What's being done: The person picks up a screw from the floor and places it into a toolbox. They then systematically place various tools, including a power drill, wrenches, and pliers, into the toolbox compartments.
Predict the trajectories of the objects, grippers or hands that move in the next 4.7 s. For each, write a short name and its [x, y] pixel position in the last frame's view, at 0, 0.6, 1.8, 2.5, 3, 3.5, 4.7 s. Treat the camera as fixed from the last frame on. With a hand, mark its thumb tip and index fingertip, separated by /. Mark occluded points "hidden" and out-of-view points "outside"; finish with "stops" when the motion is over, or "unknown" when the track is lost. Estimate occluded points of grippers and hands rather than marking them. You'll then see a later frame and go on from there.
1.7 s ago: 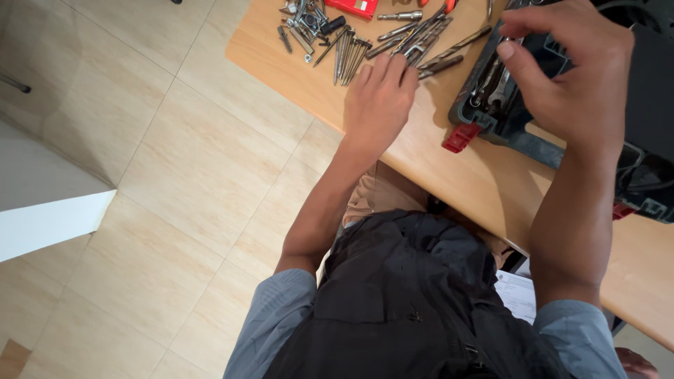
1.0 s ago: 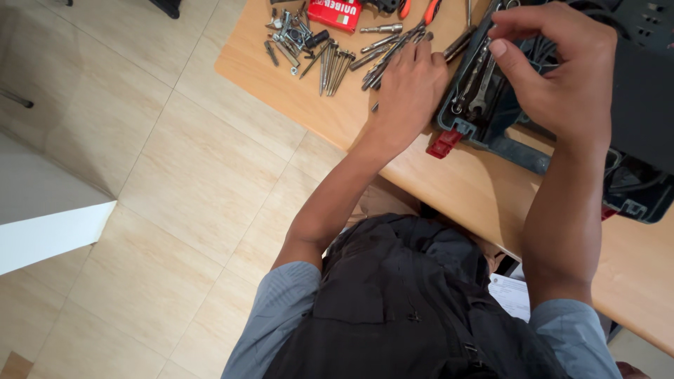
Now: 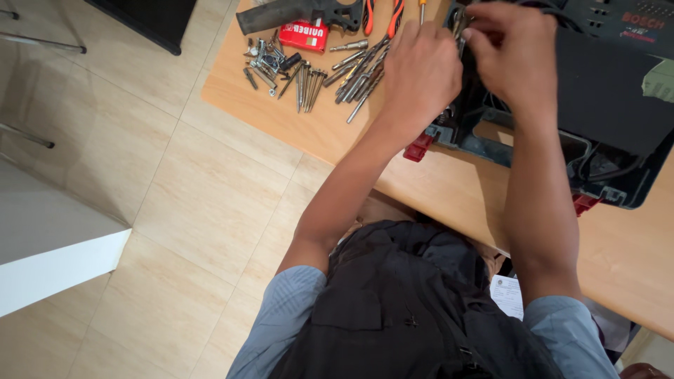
long twist drill bit: [457, 34] [432, 74] hidden hidden hidden hidden hidden
bunch of thick drill bits: [365, 76] hidden [390, 90] [397, 97] [397, 104] [414, 84] [507, 58]
left hand: [452, 57]/[443, 49] [398, 64]/[392, 67] [388, 111]/[376, 97] [376, 121]/[382, 99] [385, 120]/[382, 116] [407, 100]/[398, 102] [460, 31]/[464, 23]
right hand: [472, 32]/[468, 12] [467, 40]/[464, 21] [444, 75]/[436, 64] [441, 68]/[431, 62] [444, 65]/[434, 61] [444, 64]/[438, 41] [539, 14]/[545, 9]

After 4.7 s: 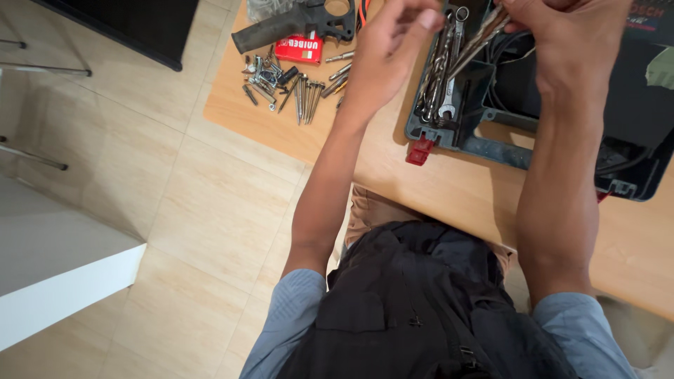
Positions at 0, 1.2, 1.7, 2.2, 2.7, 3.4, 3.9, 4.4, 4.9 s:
bunch of thick drill bits: [477, 44] [441, 53] [425, 71] hidden hidden hidden hidden hidden hidden
bunch of dark drill bits: [339, 83] [339, 83] [339, 83] [339, 83] [339, 85] [355, 84] [348, 79] [353, 84] [356, 77]
left hand: [433, 22]/[436, 14] [407, 44]/[420, 33] [403, 56]/[413, 43] [327, 83]/[320, 73] [350, 102]/[337, 94] [348, 104]/[344, 100] [344, 106]/[340, 103] [344, 99]/[333, 72] [342, 88]/[337, 70]
right hand: outside [465, 6]/[462, 2] [472, 44]/[455, 41] [394, 50]/[382, 41] [369, 70]/[368, 67] [379, 82]/[365, 76] [371, 59]/[364, 55] [377, 67]/[366, 66] [369, 93]/[363, 64]

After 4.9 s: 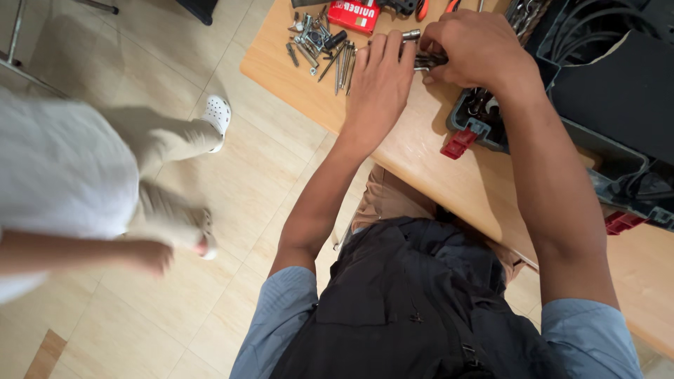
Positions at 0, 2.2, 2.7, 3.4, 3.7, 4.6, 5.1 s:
bunch of dark drill bits: [427, 61] [490, 23] [505, 23] [521, 24] [517, 40] [517, 40] hidden
single dark twist drill bit: hidden hidden [449, 38] [440, 38] [442, 41] [491, 18] [508, 33]
left hand: [407, 70]/[406, 49] [454, 47]/[453, 35] [439, 43]/[435, 24] [421, 63]/[416, 42] [412, 59]/[411, 51] [483, 32]/[477, 27] [422, 74]/[416, 57]
right hand: [431, 80]/[431, 47] [509, 24]/outside unknown

